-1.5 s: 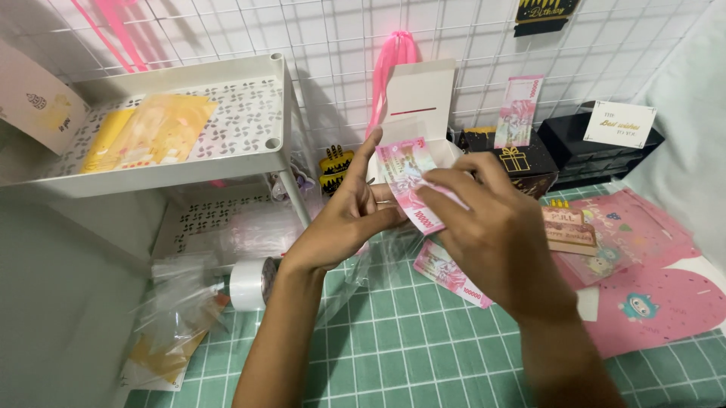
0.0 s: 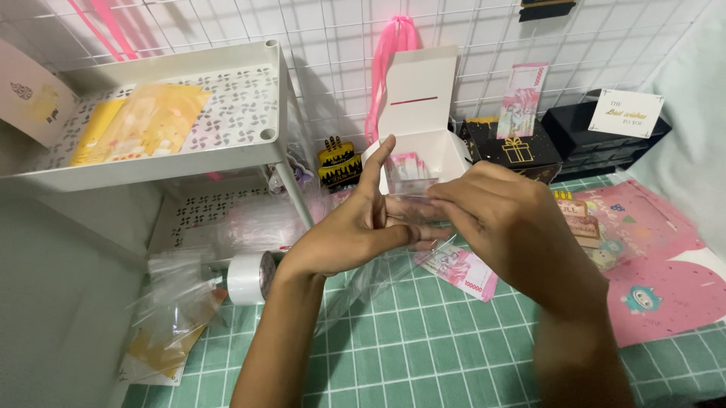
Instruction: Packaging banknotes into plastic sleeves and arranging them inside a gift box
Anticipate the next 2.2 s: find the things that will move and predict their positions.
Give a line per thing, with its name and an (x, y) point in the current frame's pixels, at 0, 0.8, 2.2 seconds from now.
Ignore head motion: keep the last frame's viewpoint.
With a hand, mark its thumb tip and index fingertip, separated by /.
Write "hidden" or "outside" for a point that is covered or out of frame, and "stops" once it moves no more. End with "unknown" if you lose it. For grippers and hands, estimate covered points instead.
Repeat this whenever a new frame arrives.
pink banknote: (415, 201) (422, 210) (408, 220)
clear plastic sleeve strip: (378, 270) (369, 284) (383, 288)
left hand: (411, 233)/(394, 136) (419, 253)/(408, 140) (392, 152)/(407, 118)
right hand: (435, 205)/(433, 196) (442, 211)/(431, 199) (415, 221)/(419, 135)

